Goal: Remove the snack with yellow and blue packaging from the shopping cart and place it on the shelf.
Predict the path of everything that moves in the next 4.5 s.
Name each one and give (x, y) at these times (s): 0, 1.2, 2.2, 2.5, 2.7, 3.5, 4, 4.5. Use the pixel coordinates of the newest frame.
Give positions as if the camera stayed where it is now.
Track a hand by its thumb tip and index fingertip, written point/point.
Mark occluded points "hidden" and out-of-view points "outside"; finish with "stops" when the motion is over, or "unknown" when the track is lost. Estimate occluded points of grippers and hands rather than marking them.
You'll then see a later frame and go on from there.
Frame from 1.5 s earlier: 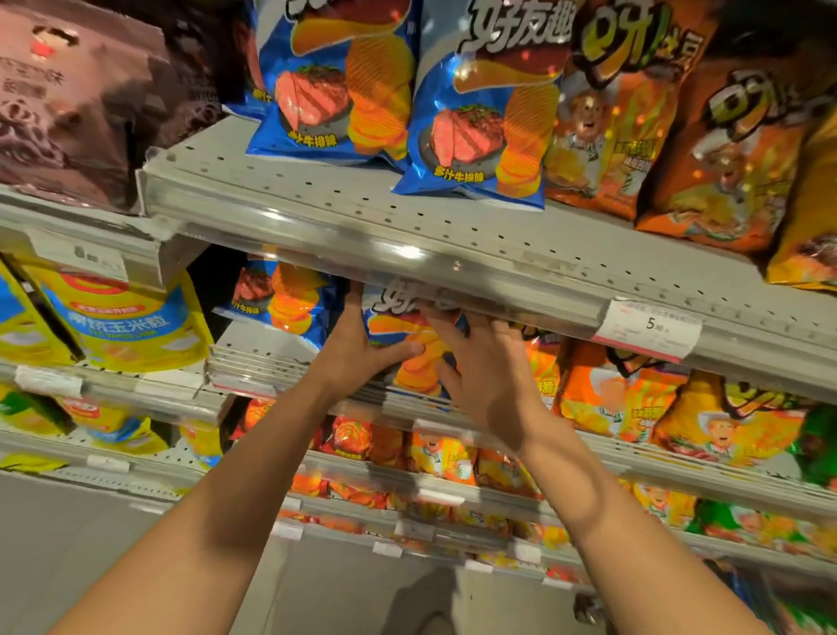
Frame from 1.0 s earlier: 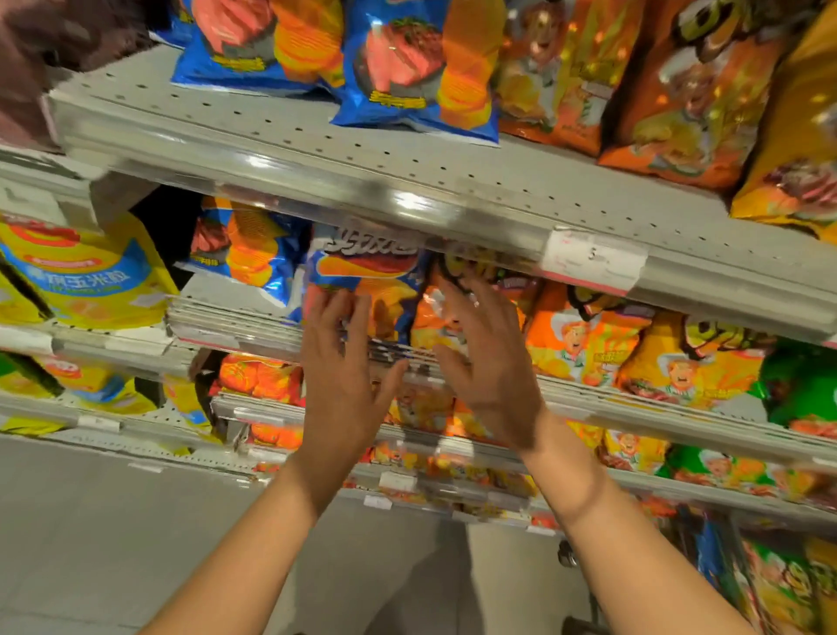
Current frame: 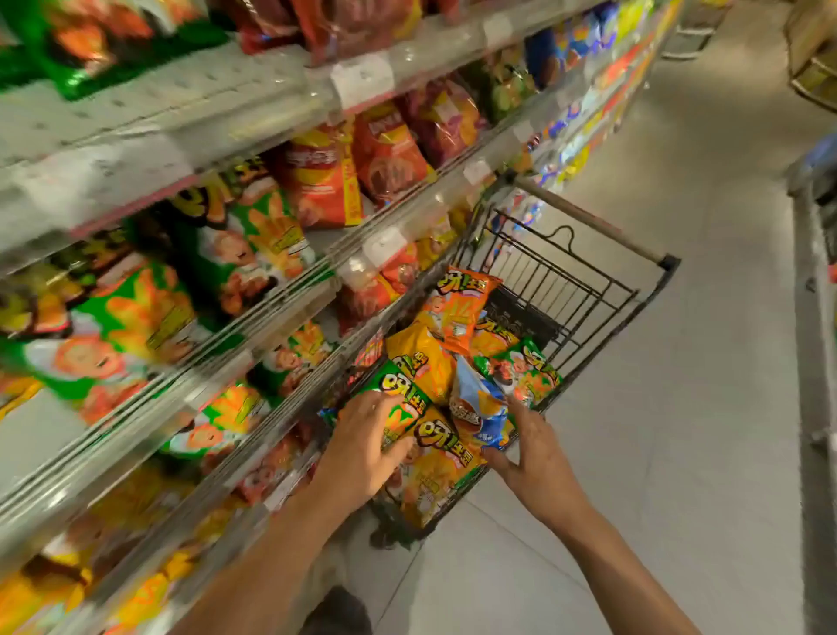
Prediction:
yellow potato stick bag: (421, 359) (429, 345) (420, 402) (405, 427) (401, 425) (422, 427) (345, 544) outside
blue chip bag: (479, 403) (487, 374) (514, 360) (476, 387) (463, 398) (487, 380) (446, 418) outside
left hand: (409, 439)/(399, 404) (437, 350)/(407, 347) (424, 371)/(378, 361) (404, 391)/(370, 396) (395, 391)/(370, 394) (419, 426)/(393, 426) (350, 562)/(320, 550) outside
right hand: (482, 448)/(508, 395) (490, 387)/(496, 383) (523, 332)/(517, 338) (473, 357)/(472, 366) (456, 369)/(456, 371) (504, 383)/(485, 361) (474, 430)/(437, 389) outside/(299, 586)

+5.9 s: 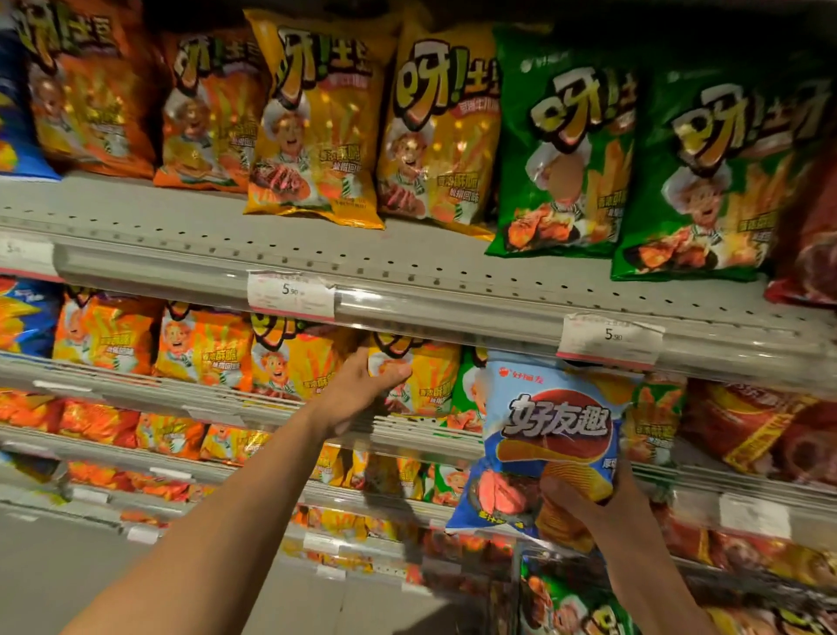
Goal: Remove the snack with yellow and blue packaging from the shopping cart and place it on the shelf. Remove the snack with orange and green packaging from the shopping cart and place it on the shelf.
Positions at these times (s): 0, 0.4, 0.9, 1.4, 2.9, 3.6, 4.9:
blue chip bag: (549, 452) (539, 444) (376, 427) (3, 390) outside outside hidden
left hand: (407, 366)/(407, 372) (407, 368)/(389, 366) (269, 428)/(258, 385) outside outside outside outside/(657, 600)
right hand: (547, 479)/(578, 442) (539, 474)/(567, 424) (372, 475)/(410, 424) outside/(62, 380) outside outside outside

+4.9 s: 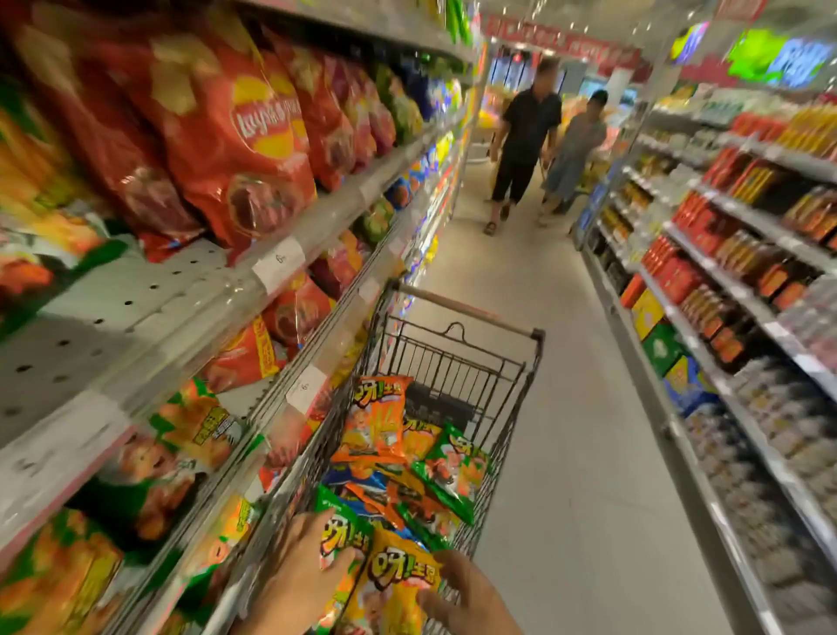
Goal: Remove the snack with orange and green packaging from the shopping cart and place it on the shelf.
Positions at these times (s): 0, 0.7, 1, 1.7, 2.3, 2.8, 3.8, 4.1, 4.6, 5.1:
orange potato stick bag: (374, 419) (392, 394) (391, 399) (399, 386) (393, 453) hidden hidden hidden hidden hidden
green potato stick bag: (452, 471) (458, 441) (449, 444) (441, 424) (445, 449) (374, 412) outside (5, 206) (24, 214) outside
left hand: (351, 538)/(333, 497) (377, 416)/(349, 402) (385, 421)/(353, 416) (395, 425)/(375, 399) (394, 512)/(344, 468) unknown
right hand: (414, 582)/(430, 549) (446, 455)/(474, 459) (452, 448)/(466, 460) (441, 425)/(446, 428) (450, 468)/(448, 435) unknown

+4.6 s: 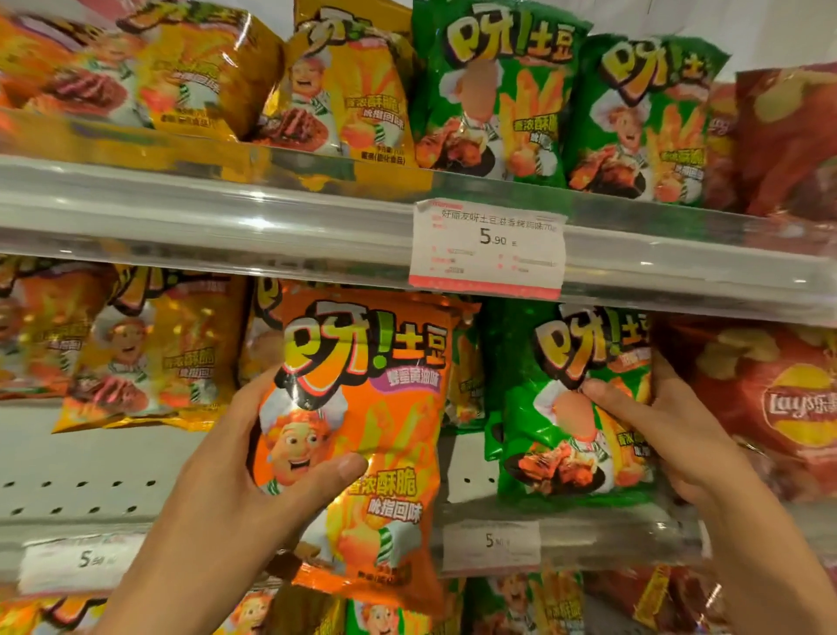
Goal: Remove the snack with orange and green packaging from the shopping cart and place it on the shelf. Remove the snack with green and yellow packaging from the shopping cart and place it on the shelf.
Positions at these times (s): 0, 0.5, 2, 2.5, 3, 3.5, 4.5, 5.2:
orange potato stick bag: (356, 439) (296, 436) outside outside outside stops
left hand: (360, 462)/(303, 358) (245, 469)/(215, 367) outside outside outside outside outside outside
right hand: (591, 396)/(601, 350) (533, 382)/(593, 334) outside outside (14, 556)/(71, 456) outside outside outside

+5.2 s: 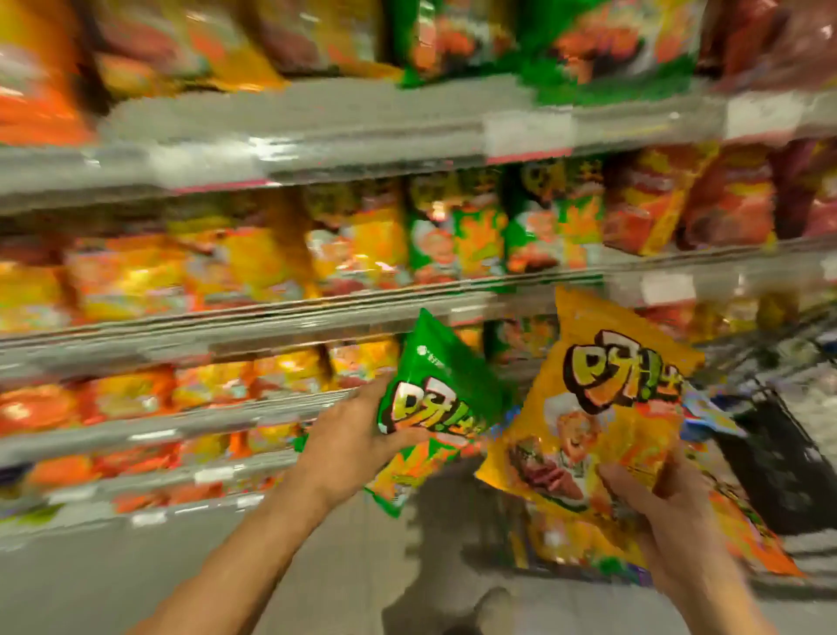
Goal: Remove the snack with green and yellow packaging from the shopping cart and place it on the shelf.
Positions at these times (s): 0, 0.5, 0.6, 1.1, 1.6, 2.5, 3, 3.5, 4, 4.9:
green potato stick bag: (432, 412) outside outside outside outside outside outside outside (31, 84) outside
yellow potato stick bag: (595, 406) outside outside outside outside outside (78, 120) (330, 24) (257, 49) (215, 20)
left hand: (429, 432)/(409, 377) outside outside outside outside outside outside outside outside outside
right hand: (611, 465)/(615, 436) outside outside outside outside outside outside/(54, 60) outside (229, 34)/outside (184, 53)/outside

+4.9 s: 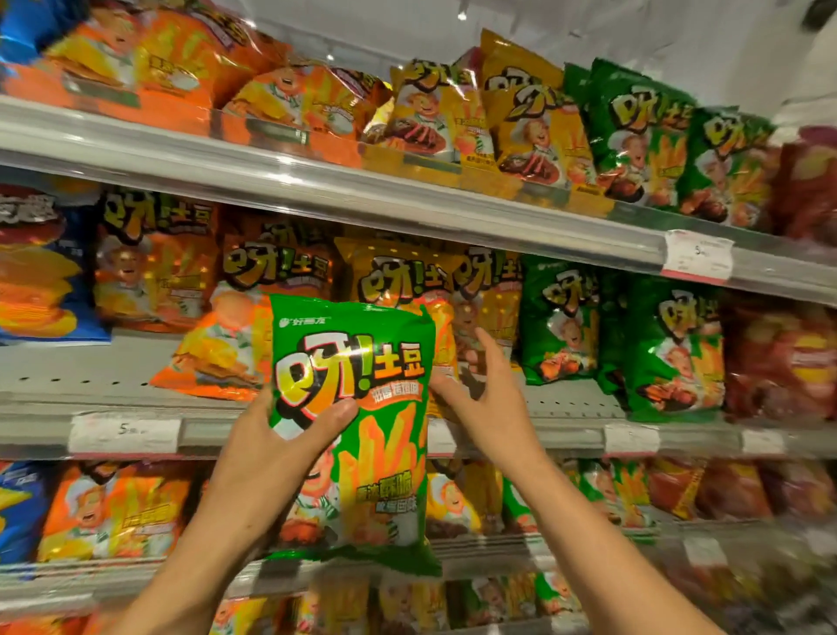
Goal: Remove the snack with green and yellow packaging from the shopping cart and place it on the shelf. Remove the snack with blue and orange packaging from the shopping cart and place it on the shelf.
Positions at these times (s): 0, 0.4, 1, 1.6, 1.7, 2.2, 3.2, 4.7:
green potato stick bag: (353, 432) (524, 435) (822, 449) (607, 345) (595, 345) (577, 347) hidden hidden
left hand: (355, 410)/(335, 374) (535, 414)/(511, 387) outside/(767, 393) (619, 319)/(588, 319) (609, 321)/(574, 325) (589, 327)/(552, 329) (769, 612)/(761, 562) outside
right hand: (436, 377)/(476, 328) (590, 433)/(605, 387) (818, 441)/(826, 405) (750, 410)/(750, 376) (718, 413)/(710, 370) (634, 435)/(620, 385) outside outside

